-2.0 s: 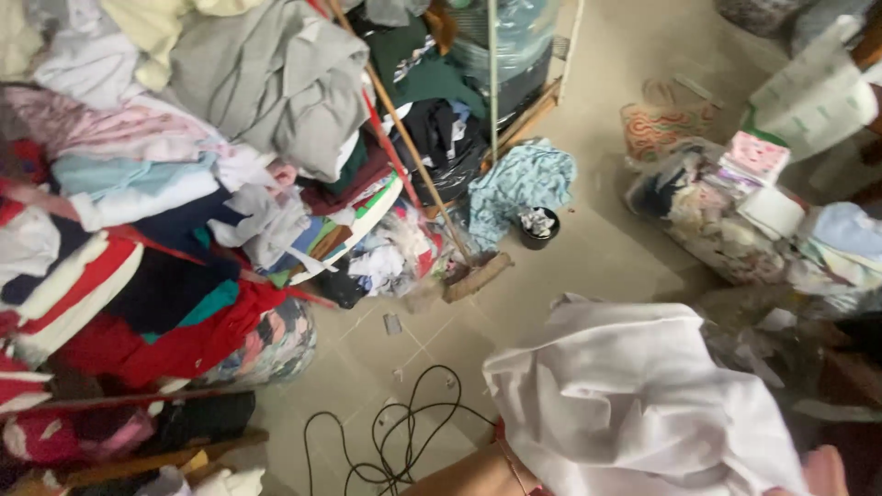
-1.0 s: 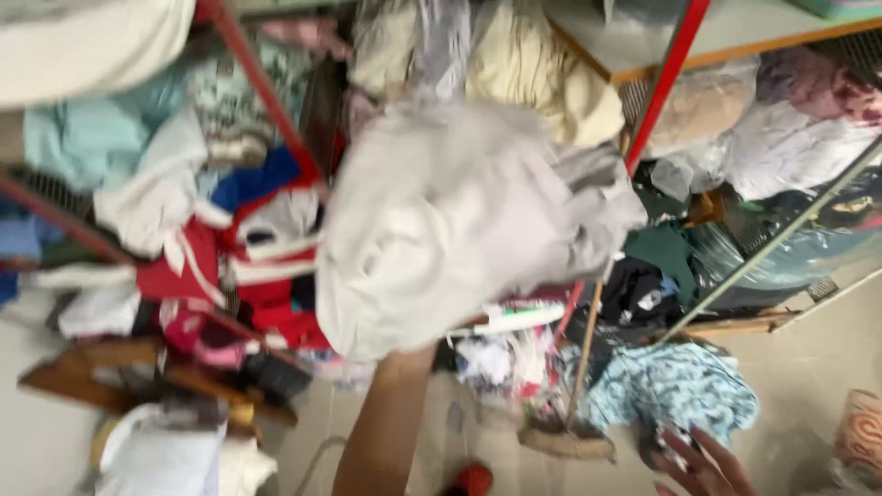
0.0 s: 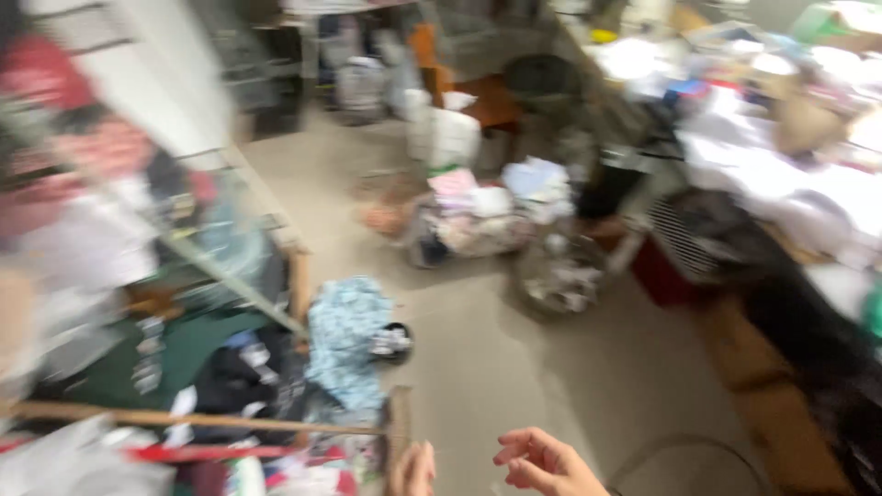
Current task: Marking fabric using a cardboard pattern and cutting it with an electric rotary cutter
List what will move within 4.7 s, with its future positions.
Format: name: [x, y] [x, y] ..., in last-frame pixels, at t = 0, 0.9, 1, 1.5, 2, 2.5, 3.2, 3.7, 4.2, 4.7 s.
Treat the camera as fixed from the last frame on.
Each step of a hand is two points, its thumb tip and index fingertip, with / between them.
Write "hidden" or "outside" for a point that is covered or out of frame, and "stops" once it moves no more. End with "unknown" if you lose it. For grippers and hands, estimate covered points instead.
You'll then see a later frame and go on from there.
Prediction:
left hand: [409, 467]/[430, 476] outside outside outside outside outside outside outside outside outside
right hand: [512, 461]/[500, 445] outside outside outside outside outside outside outside outside outside

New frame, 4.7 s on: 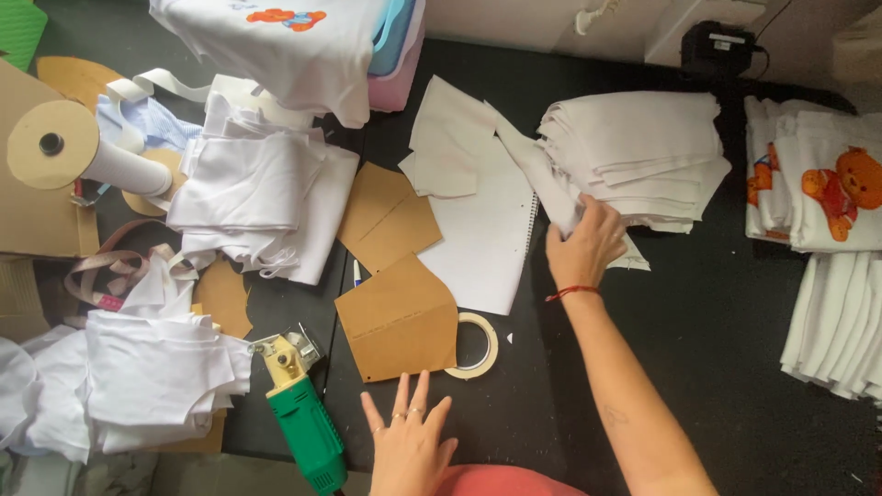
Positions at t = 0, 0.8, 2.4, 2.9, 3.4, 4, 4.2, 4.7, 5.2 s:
large cardboard sleeve pattern: [400, 320] [400, 320] [400, 320] [397, 325] [426, 288] [401, 258] stops
pointed white fabric offcut: [558, 193] [574, 370] [477, 98] [455, 144] stops
wrinkled folded white fabric panel: [158, 365] [158, 365] [158, 365] [158, 365] [158, 365] [138, 365] [148, 333] [400, 371] [451, 399]
left hand: [451, 448]/[447, 405] [568, 376]/[559, 348] [349, 435]/[358, 409] [296, 442]/[279, 420] [207, 476]/[201, 459] [57, 404]/[58, 388] [94, 425]/[91, 391] [255, 487]/[257, 417] outside/[352, 463]
right hand: [557, 226]/[582, 204] [671, 489]/[679, 439] [463, 155]/[451, 135] [436, 345]/[437, 316] [454, 291]/[463, 275] [399, 350]/[409, 320] [356, 379]/[361, 346] [406, 410]/[400, 356] [432, 367]/[445, 353]

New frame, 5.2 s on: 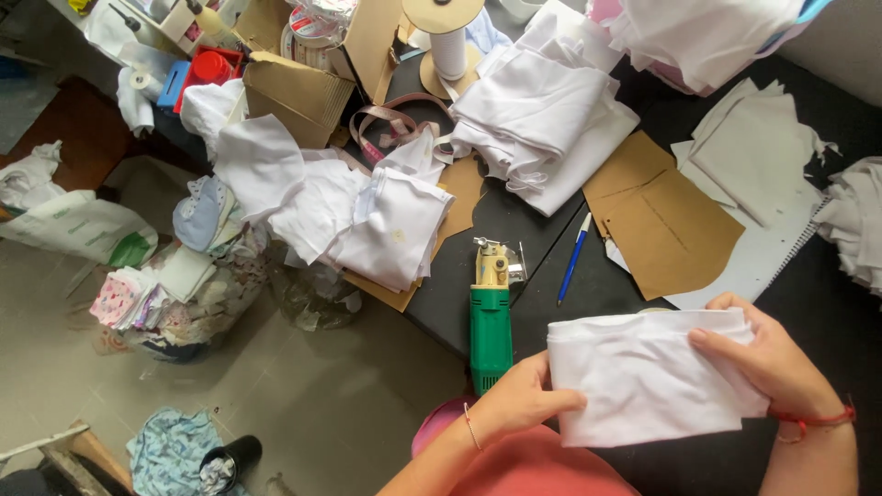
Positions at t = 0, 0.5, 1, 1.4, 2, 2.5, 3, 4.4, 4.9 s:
wrinkled folded white fabric panel: [655, 376] [593, 315] stops
left hand: [581, 401]/[587, 375] [550, 399]/[553, 382] [416, 296]/[387, 277] [374, 274]/[367, 263] [384, 268]/[377, 263] [386, 240]/[381, 241] [384, 240]/[380, 237] [383, 241]/[384, 240] [385, 249]/[378, 245]
right hand: [694, 334]/[710, 328] [725, 256]/[753, 222] [572, 364]/[577, 328] stops

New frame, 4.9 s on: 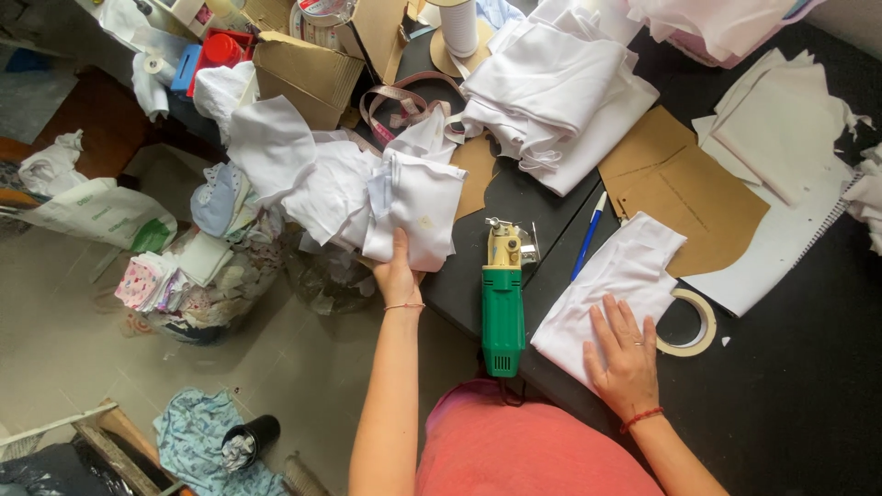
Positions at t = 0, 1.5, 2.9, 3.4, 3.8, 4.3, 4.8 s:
long white fabric strip: [416, 209] [468, 242] [821, 460] [753, 398] [740, 394] [740, 394] [757, 423]
stack of small pale blue fabric pieces: [380, 193] [435, 207] [871, 431] [845, 445] [845, 445] [845, 445] [836, 450]
left hand: [400, 230]/[393, 227] [439, 262]/[429, 240] [787, 413]/[802, 401] [715, 377]/[740, 371] [766, 467]/[759, 443] [768, 455]/[739, 418] [764, 450]/[744, 423]
right hand: [589, 342]/[591, 309] [610, 342]/[611, 305] outside/[851, 469] [785, 473]/[862, 451] [789, 476]/[819, 460] [791, 465]/[816, 462] outside

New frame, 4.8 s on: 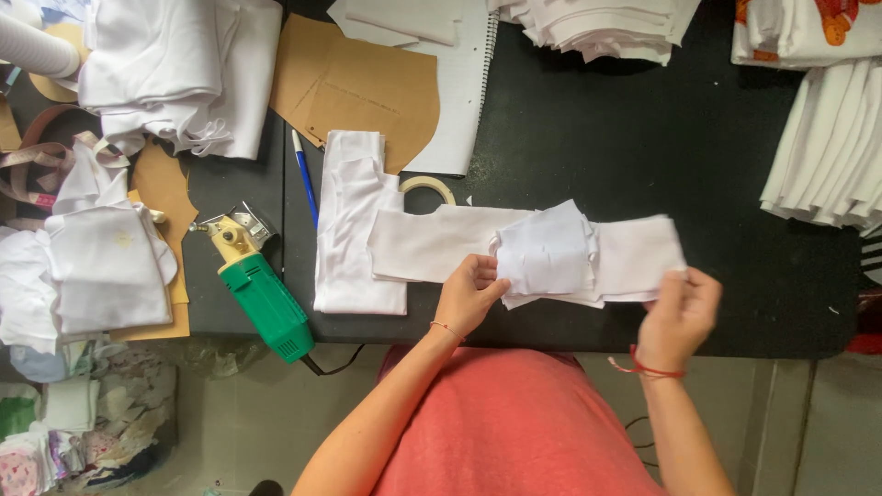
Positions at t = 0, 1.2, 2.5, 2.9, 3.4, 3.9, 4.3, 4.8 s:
stack of small pale blue fabric pieces: [543, 251] [545, 245] [553, 232] [251, 266] [200, 291] stops
bunch of small white fabric scraps: [562, 296] [562, 296] [562, 296] [562, 296] [562, 296] [562, 296] [545, 264] [553, 258]
left hand: [508, 283]/[497, 267] [529, 284]/[509, 264] [568, 271]/[530, 213] [227, 287]/[230, 273] [199, 314]/[148, 296] [301, 277]/[289, 245] [504, 298]/[499, 275] [520, 294]/[506, 268]
right hand: [673, 276]/[680, 275] [528, 298]/[554, 257] [544, 300]/[556, 241] [430, 311]/[415, 284] [440, 302]/[429, 286] [553, 302]/[542, 294] [559, 250]/[557, 237] [591, 236]/[585, 229]

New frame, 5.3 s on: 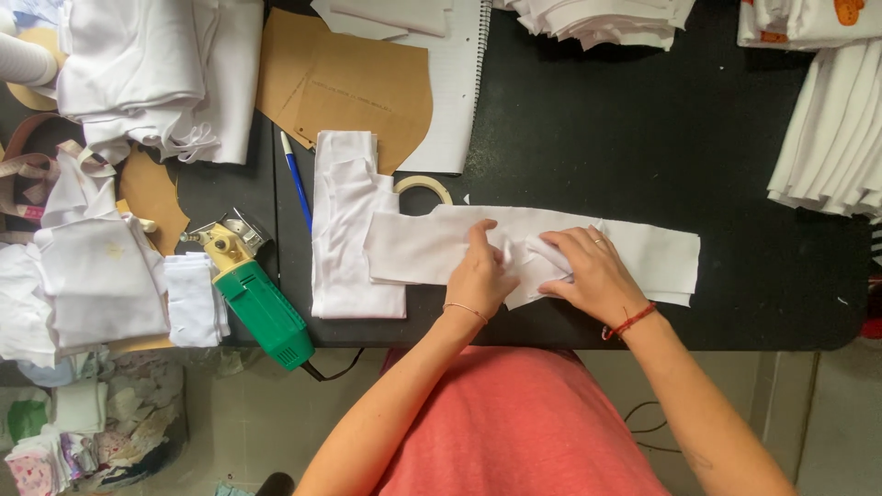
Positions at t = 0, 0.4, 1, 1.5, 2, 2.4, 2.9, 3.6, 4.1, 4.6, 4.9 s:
long white fabric strip: [531, 254] [531, 254] [531, 254] [531, 254] [531, 254] [529, 255] [529, 251] [535, 256] [531, 256] [523, 239] [518, 213]
bunch of small white fabric scraps: [540, 262] [544, 273] [614, 150] [628, 151] [628, 151] [628, 151] [628, 151] [620, 159] [624, 183] [628, 169] [628, 169]
left hand: [514, 284]/[494, 229] [514, 287]/[512, 272] [388, 276]/[372, 264] [383, 285]/[378, 272] [376, 275]/[376, 270] [380, 282]/[381, 274] [391, 243]/[387, 240] [405, 254]/[400, 252] [404, 248]/[402, 247] [386, 207]/[380, 209] [374, 172]/[376, 180]
right hand: [542, 289]/[545, 239] [545, 296]/[550, 258] [619, 173]/[635, 151] [636, 202]/[640, 179] [509, 308]/[506, 285] [510, 303]/[508, 284] [521, 270]/[528, 244] [603, 192]/[615, 155] [634, 198]/[625, 197] [526, 276]/[519, 215] [620, 244]/[625, 240]

